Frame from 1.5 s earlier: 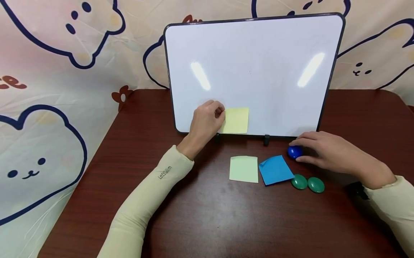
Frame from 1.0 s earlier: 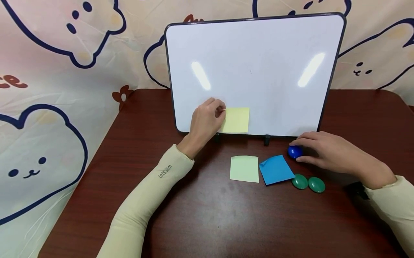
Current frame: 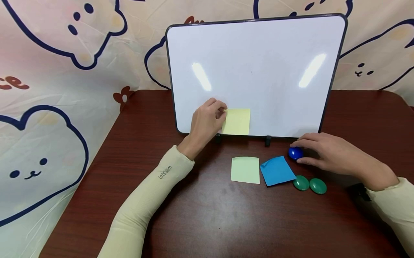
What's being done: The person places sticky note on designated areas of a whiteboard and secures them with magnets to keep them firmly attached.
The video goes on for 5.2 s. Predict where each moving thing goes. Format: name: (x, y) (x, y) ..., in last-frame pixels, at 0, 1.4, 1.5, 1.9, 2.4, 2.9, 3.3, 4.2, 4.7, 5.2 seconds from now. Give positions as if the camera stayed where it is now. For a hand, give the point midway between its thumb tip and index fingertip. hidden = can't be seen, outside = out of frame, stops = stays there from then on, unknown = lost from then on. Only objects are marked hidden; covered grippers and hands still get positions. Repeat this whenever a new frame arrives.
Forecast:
round blue magnet: (296, 153) (283, 137) (282, 136) (278, 132) (276, 131) (272, 130) (268, 126) (260, 119) (254, 118) (247, 118)
right hand: (292, 156) (281, 141) (280, 139) (276, 137) (274, 135) (269, 133) (265, 130) (257, 123) (251, 121) (243, 120)

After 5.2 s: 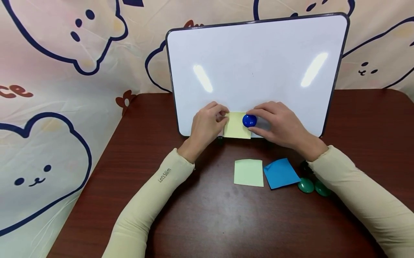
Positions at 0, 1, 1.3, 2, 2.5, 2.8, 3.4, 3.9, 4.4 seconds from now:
round blue magnet: (250, 120) (244, 117) (241, 117) stops
left hand: (224, 116) (224, 116) (224, 116) (224, 116) (224, 116) (224, 116) (224, 117) (225, 123) (230, 149)
right hand: (246, 123) (239, 121) (237, 120) (235, 119) (235, 118) (235, 119) (248, 126) (270, 138) (290, 153)

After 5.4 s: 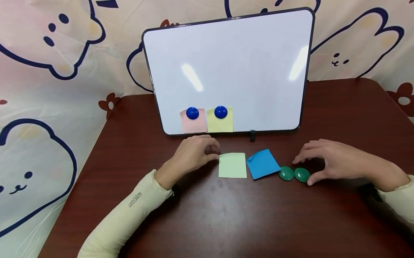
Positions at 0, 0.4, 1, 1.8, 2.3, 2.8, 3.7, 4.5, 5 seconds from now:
light green sticky note: (232, 165) (232, 165) (232, 165) (228, 167) (231, 161) (233, 150) (232, 144) (233, 140) (236, 137)
round green magnet: (302, 175) (302, 175) (301, 173) (300, 166) (298, 162) (297, 161) stops
left hand: (215, 154) (219, 157) (217, 157) (216, 155) (216, 150) (216, 142) (214, 135) (217, 130) (218, 129)
right hand: (296, 175) (297, 178) (295, 177) (296, 170) (293, 166) (292, 164) (290, 163) stops

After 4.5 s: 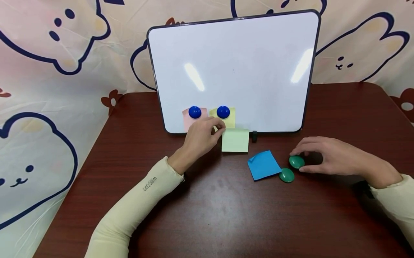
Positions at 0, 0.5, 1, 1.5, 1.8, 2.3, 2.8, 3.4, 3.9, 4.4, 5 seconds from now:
light green sticky note: (235, 140) (238, 137) (241, 136) (247, 130) (249, 127) (251, 123) (252, 121) stops
left hand: (220, 130) (221, 128) (223, 126) (231, 120) (233, 117) (235, 114) (235, 112) stops

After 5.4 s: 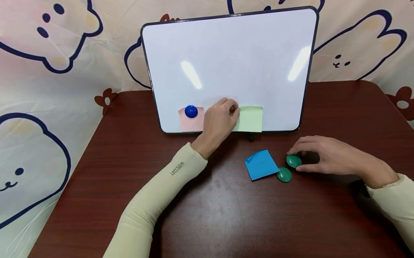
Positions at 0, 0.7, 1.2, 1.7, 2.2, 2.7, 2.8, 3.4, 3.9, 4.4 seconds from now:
round green magnet: (294, 161) (293, 161) (294, 161) (293, 161) (293, 157) (293, 153) (293, 150) (288, 143) (286, 139) (283, 138)

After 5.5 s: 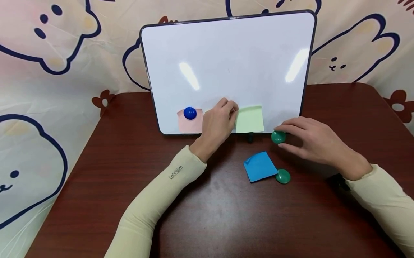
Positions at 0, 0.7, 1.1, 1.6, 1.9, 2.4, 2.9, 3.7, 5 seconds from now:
round green magnet: (278, 137) (276, 134) (268, 133) (268, 120) (265, 119) (259, 118) (260, 117) hidden (251, 112)
right hand: (275, 139) (273, 136) (265, 134) (264, 124) (262, 122) (255, 120) (257, 120) unknown

